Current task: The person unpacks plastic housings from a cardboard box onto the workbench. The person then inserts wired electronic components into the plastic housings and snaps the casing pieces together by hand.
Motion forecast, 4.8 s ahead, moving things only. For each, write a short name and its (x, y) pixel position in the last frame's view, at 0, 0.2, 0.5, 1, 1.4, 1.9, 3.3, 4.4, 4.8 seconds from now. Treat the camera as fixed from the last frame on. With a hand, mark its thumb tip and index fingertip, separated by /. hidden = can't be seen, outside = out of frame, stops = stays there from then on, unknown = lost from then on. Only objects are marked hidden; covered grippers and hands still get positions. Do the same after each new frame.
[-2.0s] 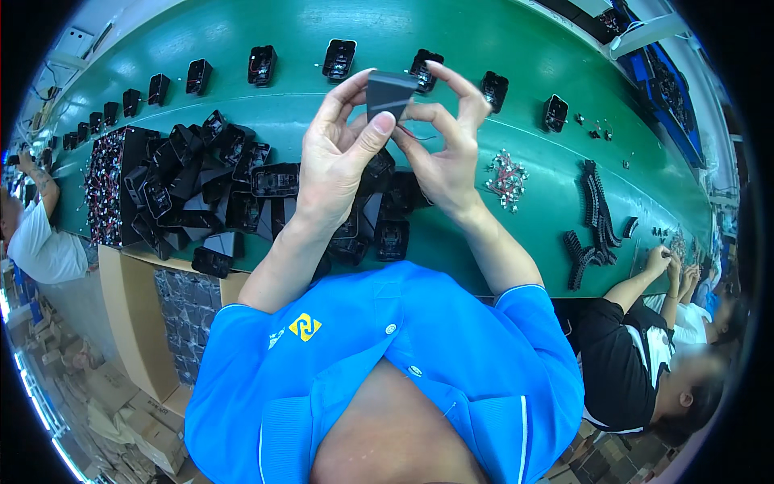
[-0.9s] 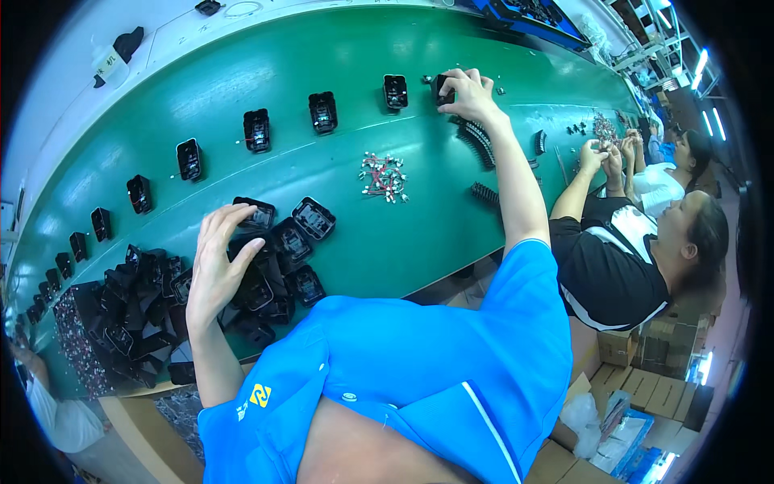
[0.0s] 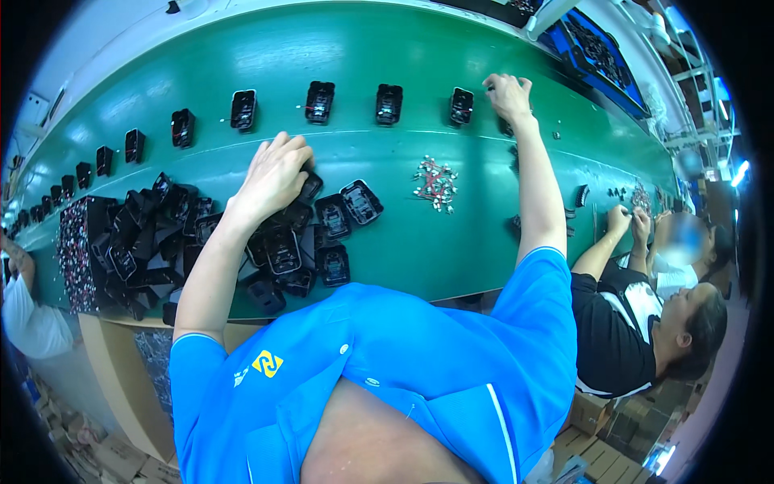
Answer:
black plastic housing: (305, 185) (298, 148) (280, 130) (251, 154) (270, 155) (268, 152) (539, 113) (524, 117) (524, 117)
black plastic housing: (360, 202) (360, 202) (360, 202) (360, 202) (360, 202) (360, 202) (360, 202) (369, 212) (337, 139)
small wired electronic component: (490, 86) (473, 67) (334, 132) (249, 217) (265, 171) (273, 165) hidden hidden hidden
small wired electronic component: (556, 134) (556, 134) (556, 134) (556, 134) (556, 134) (556, 134) hidden (565, 121) (478, 75)
left hand: (291, 171)/(306, 153) (296, 155)/(308, 133) (274, 142)/(282, 118) (254, 159)/(262, 137) (248, 160)/(254, 126) (254, 158)/(256, 128) (266, 156)/(276, 135) (367, 194)/(378, 186) (334, 140)/(352, 117)
right hand: (488, 96)/(485, 87) (465, 76)/(468, 66) (344, 145)/(346, 129) (276, 226)/(264, 218) (284, 175)/(276, 172) (287, 172)/(281, 168) (528, 124)/(534, 116) (561, 117)/(563, 119) (489, 83)/(492, 73)

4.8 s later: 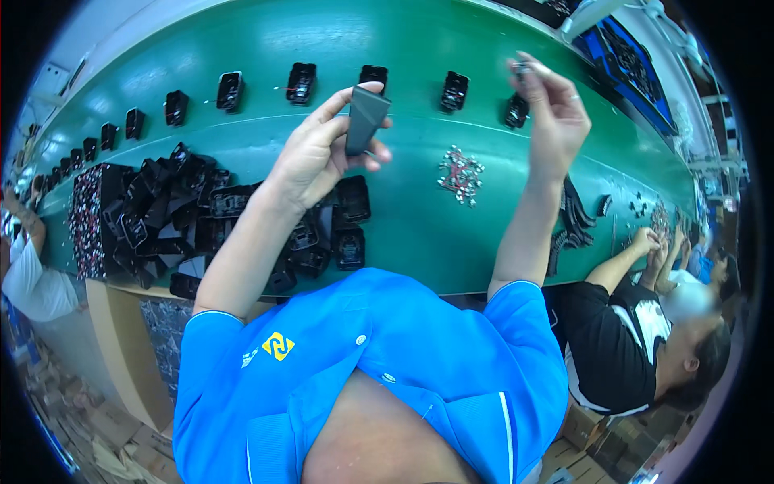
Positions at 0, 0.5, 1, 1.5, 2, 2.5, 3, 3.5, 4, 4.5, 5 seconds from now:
black plastic housing: (365, 119) (329, 119) (325, 120) (353, 129) (506, 78) (583, 134) (575, 130) stops
black plastic housing: (353, 198) (353, 198) (353, 198) (353, 198) (353, 198) (353, 198) (368, 197) (331, 129) (335, 130) (317, 126) (329, 116)
small wired electronic component: (520, 68) (307, 134) (305, 140) hidden hidden hidden hidden hidden hidden hidden hidden
small wired electronic component: (536, 104) (536, 104) (536, 104) (536, 104) (536, 104) (536, 104) (536, 104) (535, 96) (361, 102) (297, 148) (312, 163)
left hand: (363, 119)/(383, 99) (300, 110)/(323, 82) (310, 116)/(315, 100) (353, 160)/(336, 106) (387, 171)/(385, 125) (358, 205)/(375, 194) (359, 187)/(374, 178) (322, 136)/(329, 105) (316, 127)/(336, 105) (288, 128)/(297, 92) (325, 140)/(307, 98)
right hand: (528, 80)/(531, 70) (349, 139)/(340, 134) (343, 138)/(333, 139) (355, 145)/(354, 129) (484, 102)/(502, 96) (577, 148)/(582, 137) (579, 131)/(588, 121) (528, 88)/(536, 90) (407, 109)/(414, 92) (336, 145)/(324, 140) (339, 140)/(337, 134)

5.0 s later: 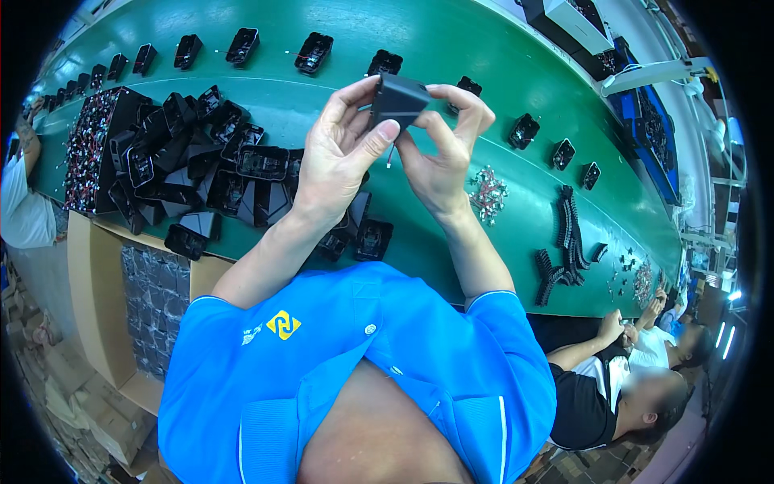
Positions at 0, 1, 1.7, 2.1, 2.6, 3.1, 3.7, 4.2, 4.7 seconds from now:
black plastic housing: (398, 103) (613, 187) (606, 187) stops
black plastic housing: hidden (356, 169) (352, 135) (351, 125) (375, 96) (313, 93) (362, 103) (390, 109) (459, 121)
small wired electronic component: hidden (522, 118) (522, 118) (524, 117) (440, 119) (335, 159) (364, 127) hidden hidden
left hand: (390, 125)/(378, 78) (335, 167)/(360, 144) (340, 134)/(351, 121) (357, 119)/(364, 90) (377, 99)/(388, 83) (313, 95)/(334, 71) (325, 100)/(342, 62) (383, 131)/(373, 78) (468, 158)/(468, 111)
right hand: (394, 129)/(396, 122) (605, 194)/(608, 190) (594, 161)/(598, 148) (531, 127)/(531, 114) (438, 139)/(444, 122) (342, 168)/(344, 156) (371, 133)/(364, 128) (390, 126)/(390, 123) (436, 165)/(452, 150)

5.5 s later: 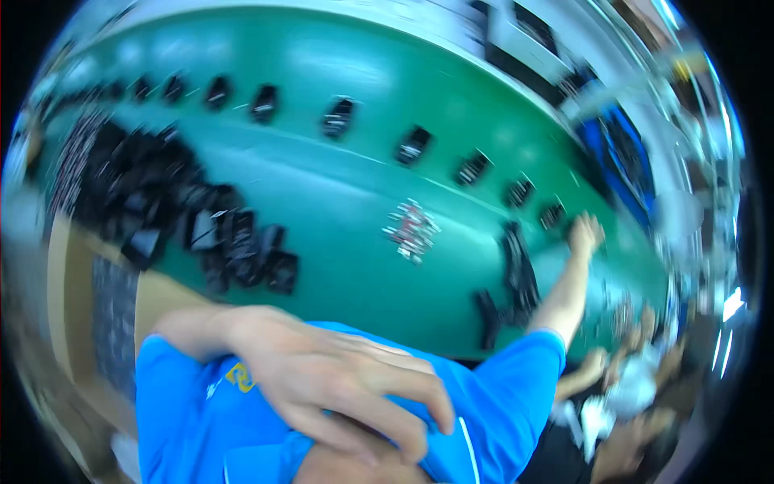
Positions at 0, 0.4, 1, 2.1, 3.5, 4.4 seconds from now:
black plastic housing: (573, 232) (559, 205) stops
clear plastic bag: hidden hidden hidden hidden (155, 292) (134, 296)
left hand: (383, 457)/(407, 453) (411, 433)/(408, 432) outside (175, 285)/(176, 279) (143, 278)/(148, 282) (124, 275)/(130, 277)
right hand: (579, 223)/(579, 219) (587, 188)/(599, 174) (197, 12)/outside (148, 339)/(143, 336) stops

